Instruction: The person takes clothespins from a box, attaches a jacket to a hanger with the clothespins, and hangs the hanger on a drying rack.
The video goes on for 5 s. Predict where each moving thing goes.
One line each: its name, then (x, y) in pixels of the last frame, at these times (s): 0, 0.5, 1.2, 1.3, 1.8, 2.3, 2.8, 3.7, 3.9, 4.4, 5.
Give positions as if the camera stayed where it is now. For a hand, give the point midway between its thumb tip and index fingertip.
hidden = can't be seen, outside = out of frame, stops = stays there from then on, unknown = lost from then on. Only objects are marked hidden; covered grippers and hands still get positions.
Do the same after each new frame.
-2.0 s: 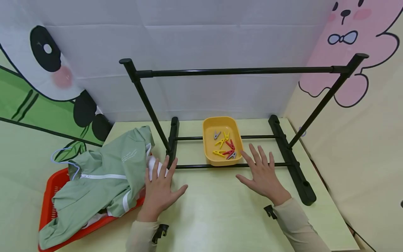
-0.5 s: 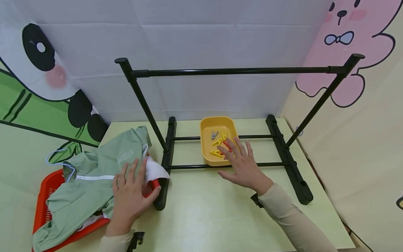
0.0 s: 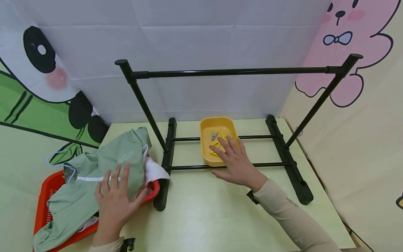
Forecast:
left hand: (133, 175) (120, 181) (99, 188) (96, 189) (83, 196) (78, 199) (79, 200) (79, 196) stops
right hand: (206, 159) (200, 159) (191, 156) (189, 156) (181, 158) (177, 157) (173, 159) unknown

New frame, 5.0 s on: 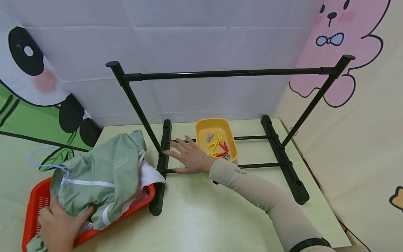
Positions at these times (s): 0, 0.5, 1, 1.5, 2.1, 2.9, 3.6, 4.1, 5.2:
green jacket on a blue hanger: (93, 185) (94, 185) (97, 185) (98, 185) (99, 184) (100, 186) (106, 187) (109, 188) (116, 189)
left hand: (68, 202) (67, 201) (67, 198) (66, 198) (59, 201) (59, 204) (68, 199) (74, 194) (88, 180)
right hand: (164, 160) (161, 160) (160, 158) (156, 157) (154, 153) (148, 151) (149, 151) (152, 150) (162, 150)

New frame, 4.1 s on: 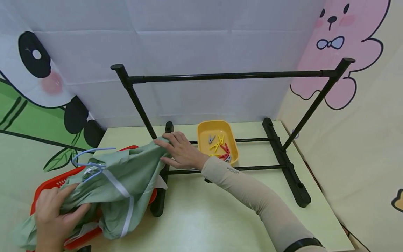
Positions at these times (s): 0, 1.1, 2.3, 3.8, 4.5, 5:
green jacket on a blue hanger: (112, 188) (119, 189) (128, 183) (134, 179) stops
left hand: (78, 192) (91, 179) (98, 171) (92, 174) stops
right hand: (154, 150) (164, 150) (173, 147) (181, 143) stops

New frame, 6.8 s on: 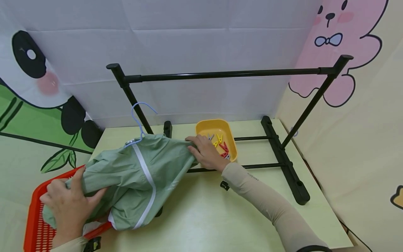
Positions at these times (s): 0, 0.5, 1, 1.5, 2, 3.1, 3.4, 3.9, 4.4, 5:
right hand: (182, 144) (190, 139) (196, 139) (201, 141) (203, 146) (206, 150) (206, 151) (207, 152) (207, 155) (208, 156)

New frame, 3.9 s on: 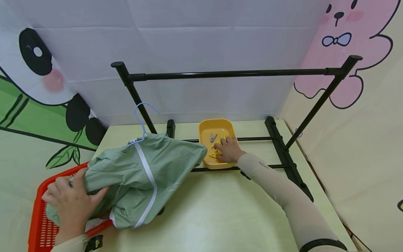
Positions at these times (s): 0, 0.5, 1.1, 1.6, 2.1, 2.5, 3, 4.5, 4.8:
yellow clothespin: (215, 155) (215, 155) (215, 155) (215, 155) (215, 152) (215, 149) (216, 146) (216, 138) (215, 138)
right hand: (210, 152) (210, 155) (211, 156) (211, 154) (211, 151) (212, 148) (214, 147) (213, 140) (212, 139)

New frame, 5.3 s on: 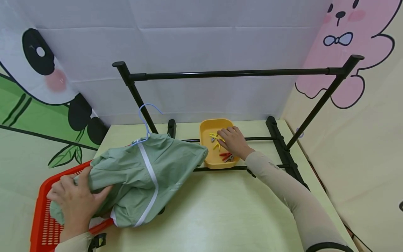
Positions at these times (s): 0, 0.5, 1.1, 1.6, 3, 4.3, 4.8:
yellow clothespin: (215, 136) (214, 135) (210, 133) (206, 134) (192, 141) (178, 149) (173, 149)
right hand: (212, 137) (211, 136) (208, 135) (204, 135) (191, 141) (178, 149) (174, 150)

